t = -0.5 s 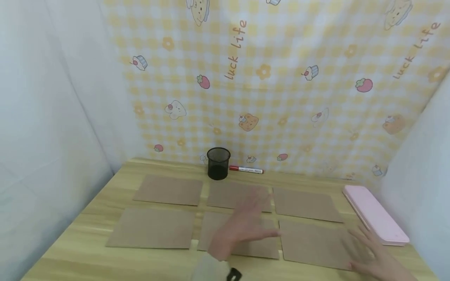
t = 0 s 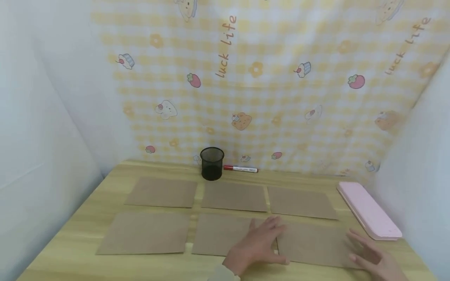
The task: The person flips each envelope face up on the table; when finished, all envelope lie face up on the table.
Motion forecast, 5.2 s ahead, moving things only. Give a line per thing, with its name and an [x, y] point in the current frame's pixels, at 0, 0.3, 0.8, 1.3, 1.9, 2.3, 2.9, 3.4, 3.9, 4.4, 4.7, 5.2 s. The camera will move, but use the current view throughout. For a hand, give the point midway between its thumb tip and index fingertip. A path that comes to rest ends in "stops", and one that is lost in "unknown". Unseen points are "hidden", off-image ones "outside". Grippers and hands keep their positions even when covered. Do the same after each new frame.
brown paper envelope: [314, 244] [314, 244] [314, 244] [313, 241] [315, 235] [319, 234] [320, 231] [320, 229] [320, 229] [330, 228] [332, 230] [323, 234]
left hand: [289, 247] [288, 251] [287, 251] [286, 254] [287, 244] [286, 229] [281, 224] [281, 223] [283, 221] [289, 217] [293, 220] [293, 225]
right hand: [351, 244] [350, 246] [346, 254] [345, 257] [351, 247] [360, 242] [357, 241] [356, 234] [359, 234] [375, 231] [374, 232] [356, 236]

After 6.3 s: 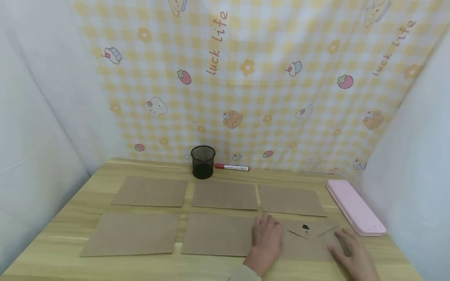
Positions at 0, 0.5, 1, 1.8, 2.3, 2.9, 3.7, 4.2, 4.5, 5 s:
brown paper envelope: [290, 200] [290, 200] [290, 200] [290, 200] [290, 200] [291, 198] [293, 193] [295, 195] [296, 192] [298, 190]
left hand: [275, 239] [274, 238] [269, 222] [272, 208] [265, 207] [267, 208] [269, 202] [266, 192] [262, 188] [267, 190]
right hand: [332, 242] [329, 246] [335, 239] [318, 213] [311, 213] [312, 212] [315, 205] [326, 202] [322, 195] [324, 194]

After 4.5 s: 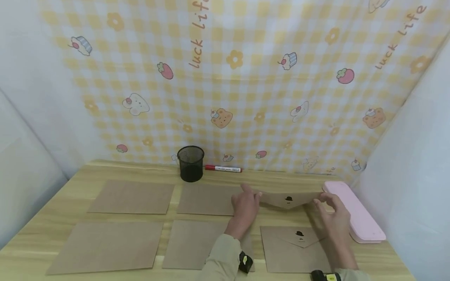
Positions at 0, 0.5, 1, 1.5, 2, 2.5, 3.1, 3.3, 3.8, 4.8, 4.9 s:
brown paper envelope: [289, 200] [291, 198] [298, 195] [297, 199] [296, 201] [293, 205] [291, 204] [290, 204] [290, 205] [287, 212] [287, 212]
left hand: [253, 192] [259, 195] [267, 188] [265, 193] [268, 209] [269, 220] [275, 222] [273, 221] [271, 220] [185, 264] [186, 261]
right hand: [318, 200] [321, 199] [331, 195] [322, 199] [324, 203] [319, 213] [311, 208] [310, 212] [307, 212] [244, 255] [240, 256]

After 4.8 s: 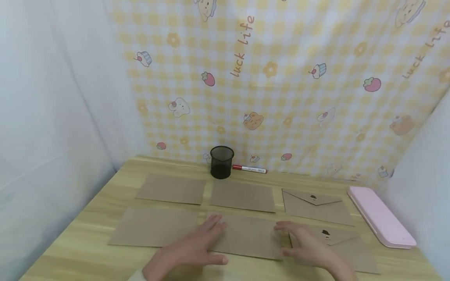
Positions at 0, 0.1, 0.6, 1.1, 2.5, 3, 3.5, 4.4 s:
brown paper envelope: [243, 235] [243, 235] [241, 237] [244, 229] [242, 216] [245, 211] [247, 211] [244, 224]
left hand: [224, 242] [224, 240] [217, 242] [217, 240] [212, 209] [213, 202] [217, 202] [215, 213]
right hand: [275, 241] [271, 242] [268, 251] [267, 238] [271, 219] [276, 212] [279, 216] [272, 228]

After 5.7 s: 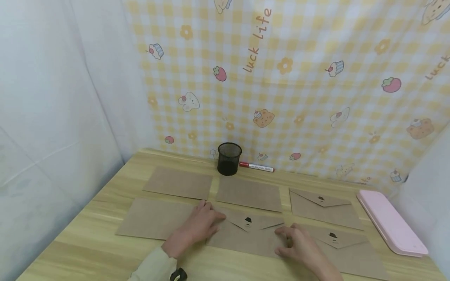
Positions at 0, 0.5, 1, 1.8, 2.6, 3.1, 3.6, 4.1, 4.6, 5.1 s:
brown paper envelope: [249, 194] [249, 194] [249, 194] [249, 194] [253, 189] [254, 190] [253, 185] [253, 180] [254, 179] [253, 184]
left hand: [219, 225] [219, 225] [222, 213] [228, 199] [230, 198] [229, 194] [224, 186] [226, 175] [227, 180] [226, 185]
right hand: [274, 245] [273, 246] [275, 233] [266, 209] [268, 199] [274, 194] [272, 190] [276, 184] [281, 181] [277, 188]

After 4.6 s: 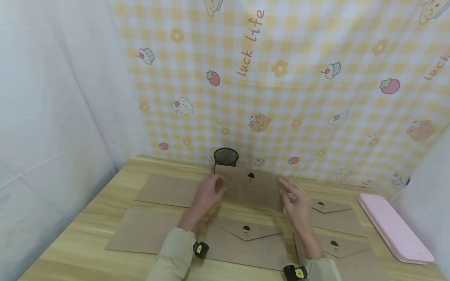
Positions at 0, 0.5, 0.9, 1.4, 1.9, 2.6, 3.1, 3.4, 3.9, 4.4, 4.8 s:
brown paper envelope: [250, 187] [250, 191] [248, 195] [246, 200] [246, 203] stops
left hand: [222, 187] [222, 193] [220, 194] [220, 199] [219, 205] [116, 248] [120, 240] [120, 242] [120, 232] [113, 221] [113, 216]
right hand: [279, 188] [275, 195] [274, 203] [271, 211] [270, 218] [227, 230] [178, 255] [183, 247] [190, 240] [185, 230] [184, 225]

